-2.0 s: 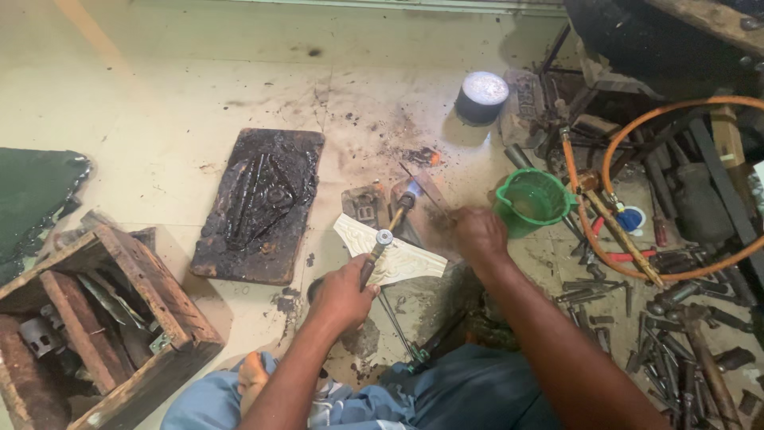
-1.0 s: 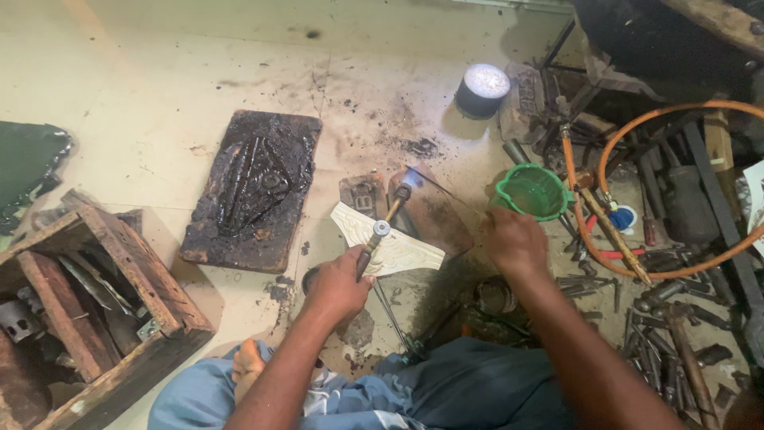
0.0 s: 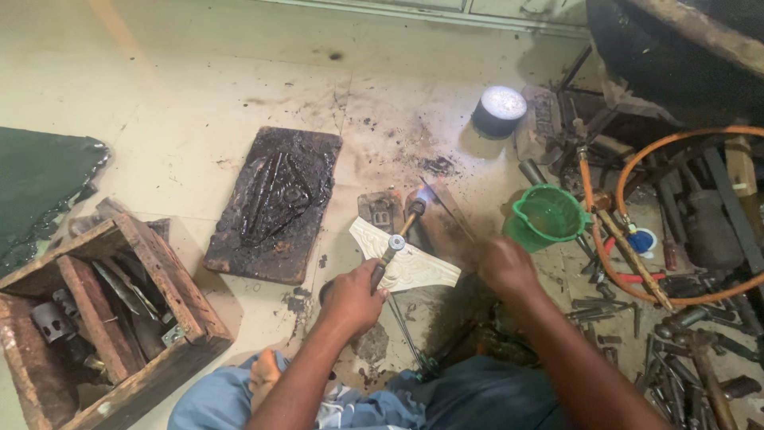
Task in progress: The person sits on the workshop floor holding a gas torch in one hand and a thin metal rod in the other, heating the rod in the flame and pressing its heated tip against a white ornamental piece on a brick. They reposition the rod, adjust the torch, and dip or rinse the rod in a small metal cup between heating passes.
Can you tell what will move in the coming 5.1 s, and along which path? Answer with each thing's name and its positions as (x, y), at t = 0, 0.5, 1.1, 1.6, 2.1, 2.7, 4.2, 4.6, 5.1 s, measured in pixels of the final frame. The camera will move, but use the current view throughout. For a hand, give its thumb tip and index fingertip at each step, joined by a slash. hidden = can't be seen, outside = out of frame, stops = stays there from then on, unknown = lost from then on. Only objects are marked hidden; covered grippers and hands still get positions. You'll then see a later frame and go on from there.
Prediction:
thin metal rod: (455, 217) (450, 205) (455, 206) (454, 205) (457, 205) (470, 204) (453, 207) (465, 224) (464, 220)
right hand: (475, 255)/(468, 251) (467, 229)/(469, 233) (474, 227)/(466, 227) (477, 226)/(475, 228) (486, 225)/(475, 222) (503, 220)/(492, 216) (472, 223)/(469, 223) (490, 267)/(482, 257) (494, 265)/(491, 250)

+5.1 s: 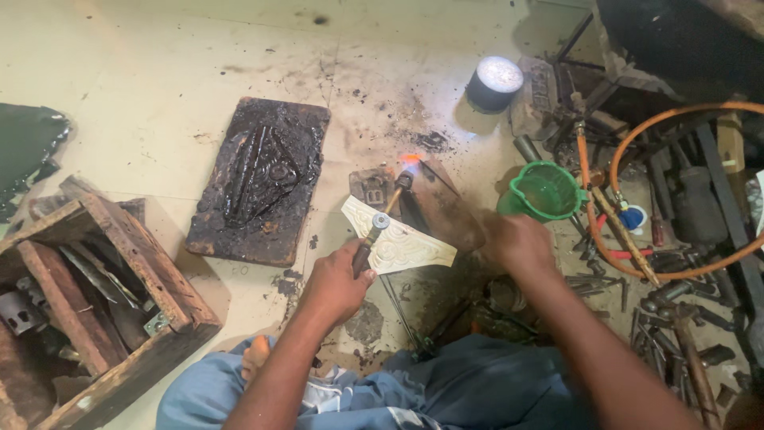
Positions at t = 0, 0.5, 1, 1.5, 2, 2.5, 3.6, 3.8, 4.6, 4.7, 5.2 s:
thin metal rod: (457, 197) (441, 174) (457, 201) (459, 202) (439, 176) (478, 197) (467, 191) (457, 185) (472, 189) (468, 184) (464, 186)
right hand: (488, 243)/(484, 228) (455, 186)/(451, 179) (489, 250)/(480, 228) (497, 248)/(477, 226) (445, 195)/(446, 192) (528, 226)/(519, 211) (497, 216)/(487, 212) (486, 205)/(484, 211) (507, 212)/(498, 198) (503, 205)/(489, 190) (501, 206)/(485, 194)

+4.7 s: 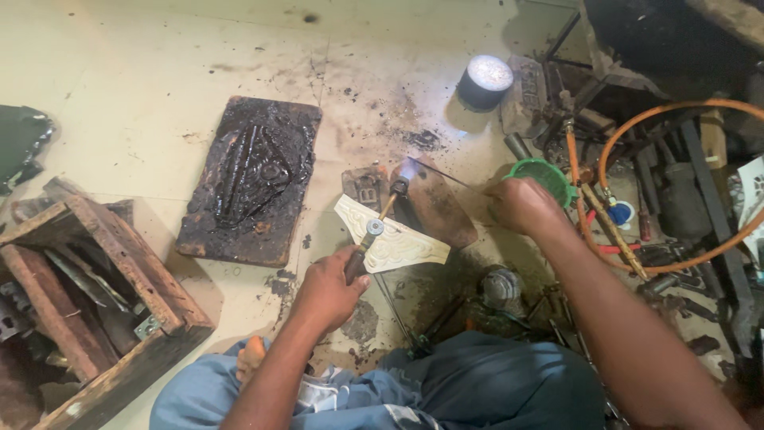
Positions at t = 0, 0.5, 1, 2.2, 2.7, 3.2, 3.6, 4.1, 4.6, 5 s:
right hand: (494, 202)/(480, 188) (493, 203)/(476, 191) (496, 196)/(483, 191) (490, 198)/(482, 202) (482, 199)/(462, 183) (478, 195)/(462, 190) (478, 192)/(459, 182) (482, 196)/(472, 189) (494, 202)/(483, 197) (491, 207)/(488, 216)

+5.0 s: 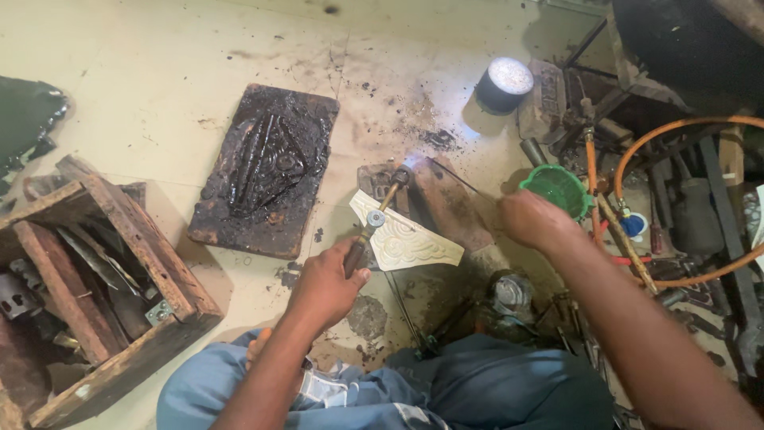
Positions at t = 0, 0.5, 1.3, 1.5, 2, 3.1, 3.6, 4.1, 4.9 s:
brass gas torch: (375, 219) (376, 220) (383, 222) (381, 225) (386, 226) (378, 226) (355, 237) (367, 250) (378, 241)
thin metal rod: (473, 189) (470, 186) (479, 185) (465, 177) (464, 182) (488, 209) (468, 229) (469, 232) (460, 220)
left hand: (366, 273)/(354, 239) (366, 275)/(355, 242) (374, 276)/(362, 242) (371, 277)/(358, 242) (375, 279)/(363, 244) (366, 281)/(354, 247) (342, 297)/(331, 257) (351, 307)/(343, 267) (368, 291)/(358, 258)
right hand: (504, 211)/(500, 220) (496, 206)/(487, 208) (508, 200)/(507, 205) (481, 185)/(469, 175) (481, 212)/(473, 193) (524, 250)/(508, 243) (491, 265)/(480, 252) (496, 271)/(483, 246) (457, 255)/(459, 244)

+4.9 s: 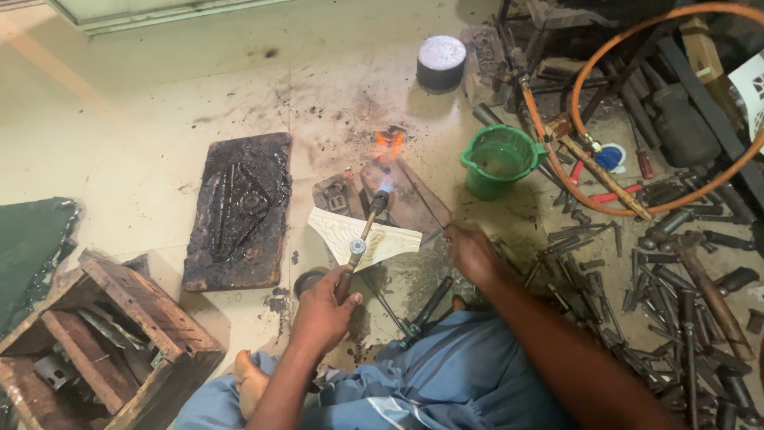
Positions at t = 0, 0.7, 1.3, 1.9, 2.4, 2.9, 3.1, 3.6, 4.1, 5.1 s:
brass gas torch: (358, 247) (345, 248) (348, 252) (340, 250) (341, 247) (340, 244) (340, 246) (329, 246) stops
thin metal rod: (429, 205) (414, 207) (422, 213) (422, 213) (419, 212) (417, 207) (417, 207) (411, 205) (415, 205) (407, 203)
left hand: (359, 297)/(345, 269) (349, 298)/(335, 268) (351, 302)/(333, 273) (339, 307)/(331, 281) (345, 298)/(331, 269) (347, 294)/(332, 265) (347, 296)/(334, 268) (339, 296)/(322, 268) stops
right hand: (442, 239)/(441, 228) (436, 236)/(438, 206) (357, 273)/(362, 241) (341, 267)/(353, 232) (456, 253)/(475, 246) (466, 245)/(464, 239) (466, 239)/(459, 231) (461, 236)/(460, 227) (462, 243)/(463, 234) (445, 229)/(456, 212)

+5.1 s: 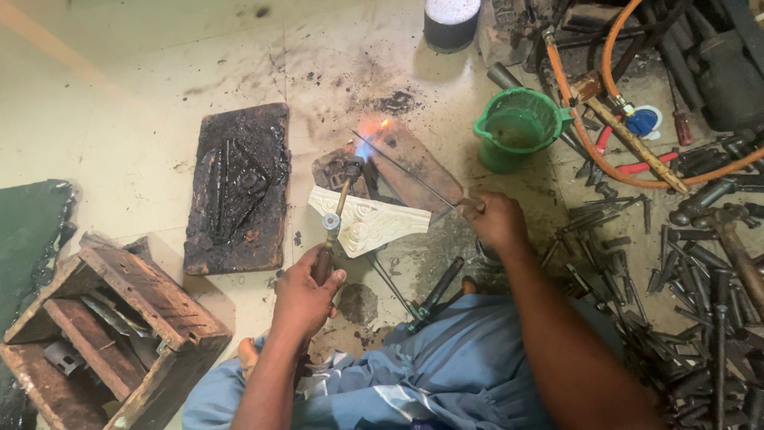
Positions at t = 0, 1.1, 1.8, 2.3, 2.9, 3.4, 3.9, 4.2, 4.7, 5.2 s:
brass gas torch: (332, 222) (353, 232) (340, 233) (348, 235) (347, 227) (352, 224) stops
thin metal rod: (414, 177) (394, 187) (393, 212) (397, 216) (398, 180) (411, 183) (424, 188) (402, 167) (411, 174) (419, 177)
left hand: (343, 274)/(326, 245) (358, 282)/(341, 249) (347, 283)/(328, 251) (354, 285)/(335, 253) (354, 279)/(334, 246) (358, 275)/(340, 244) stops
right hand: (455, 203)/(467, 184) (417, 243)/(409, 246) (419, 266)/(409, 267) (417, 263)/(407, 266) (417, 216)/(417, 210) (445, 243)/(444, 228) (476, 262)/(468, 225) (442, 213)/(438, 204) (451, 216)/(447, 208) (473, 234)/(464, 218)

